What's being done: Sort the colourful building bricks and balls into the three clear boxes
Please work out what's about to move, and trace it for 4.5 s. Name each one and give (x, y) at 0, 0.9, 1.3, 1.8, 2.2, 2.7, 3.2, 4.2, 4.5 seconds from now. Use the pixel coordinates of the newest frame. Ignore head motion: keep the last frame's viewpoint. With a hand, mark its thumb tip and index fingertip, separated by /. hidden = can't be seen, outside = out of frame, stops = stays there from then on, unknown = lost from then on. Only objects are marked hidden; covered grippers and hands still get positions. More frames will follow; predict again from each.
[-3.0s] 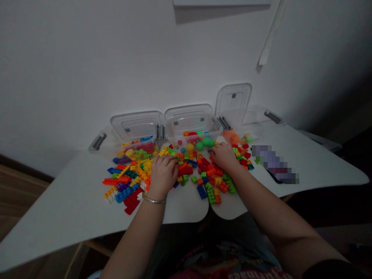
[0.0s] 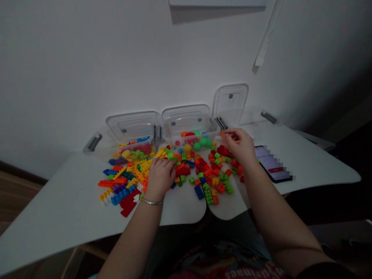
small lime green brick: hidden hidden (231, 150) (233, 148) (245, 137) (249, 113) (242, 119) hidden hidden
right hand: (226, 136)/(223, 133) (230, 152)/(230, 148) (230, 152)/(228, 146) (234, 148)/(232, 144) (247, 137)/(250, 136) (248, 115)/(253, 106) (242, 122)/(245, 114) (223, 153)/(223, 149) (222, 152)/(226, 150)

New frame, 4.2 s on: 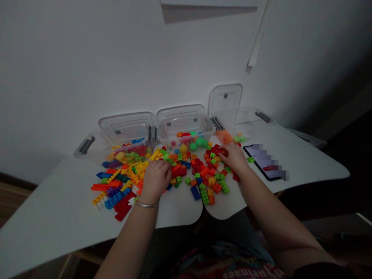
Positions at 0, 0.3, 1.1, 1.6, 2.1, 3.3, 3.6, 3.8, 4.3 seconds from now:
small red square brick: hidden hidden (228, 148) (232, 140) (254, 107) hidden hidden hidden hidden
right hand: (219, 153)/(219, 149) (218, 152)/(222, 150) (223, 149)/(224, 146) (235, 139)/(235, 137) (258, 105)/(259, 108) (237, 135)/(238, 130) (230, 156)/(231, 150) (226, 158)/(227, 152) (236, 156)/(237, 151)

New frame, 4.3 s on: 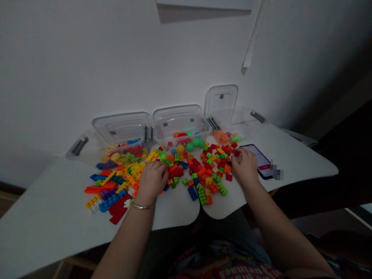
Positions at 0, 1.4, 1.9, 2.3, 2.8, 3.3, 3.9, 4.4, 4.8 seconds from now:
small lime green brick: hidden (237, 159) (239, 157) (251, 128) (240, 118) hidden hidden hidden hidden
right hand: (233, 156)/(233, 151) (233, 161)/(233, 153) (235, 157)/(232, 151) (245, 130)/(250, 125) (237, 119)/(237, 116) (234, 121)/(235, 118) (241, 135)/(242, 132) (235, 153)/(230, 150) (232, 154)/(230, 152)

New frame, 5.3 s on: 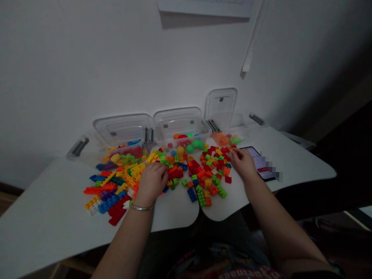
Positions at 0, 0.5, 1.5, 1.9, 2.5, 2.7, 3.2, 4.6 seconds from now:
small light orange brick: (234, 153) (243, 142) (236, 124) hidden hidden hidden hidden hidden
right hand: (231, 151)/(231, 150) (245, 141)/(244, 137) (235, 124)/(235, 118) (239, 123)/(239, 118) (229, 151)/(227, 147) (230, 151)/(228, 147) (232, 151)/(228, 148) (230, 154)/(226, 148)

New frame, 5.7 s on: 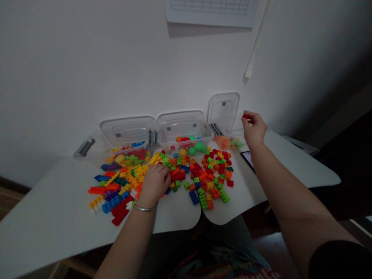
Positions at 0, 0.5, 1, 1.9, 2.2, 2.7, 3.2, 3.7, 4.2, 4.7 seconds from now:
small red brick: (245, 117) (235, 128) hidden hidden hidden hidden hidden hidden hidden hidden
small bright orange brick: hidden hidden hidden hidden hidden (241, 148) (251, 115) (235, 126) hidden hidden
right hand: (244, 119)/(244, 114) (236, 127)/(234, 124) (239, 134)/(237, 131) (229, 155)/(227, 152) (229, 155)/(227, 152) (238, 148)/(239, 145) (248, 118)/(251, 114) (234, 127)/(234, 123) (238, 124)/(236, 121) (226, 153)/(222, 152)

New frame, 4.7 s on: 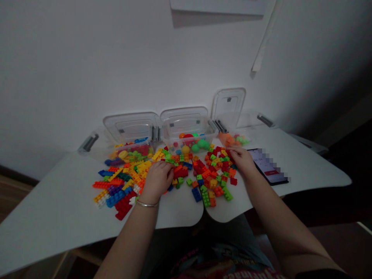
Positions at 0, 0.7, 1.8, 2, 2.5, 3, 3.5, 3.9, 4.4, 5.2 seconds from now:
larger red brick: hidden (232, 155) (240, 146) (250, 133) (251, 110) (240, 121) hidden hidden hidden hidden
right hand: (230, 151)/(226, 149) (231, 153)/(231, 151) (235, 148)/(237, 144) (245, 135)/(247, 129) (246, 112)/(250, 106) (238, 124)/(240, 118) (248, 124)/(247, 119) (234, 160)/(232, 156) (232, 160)/(229, 156) (232, 156)/(231, 153)

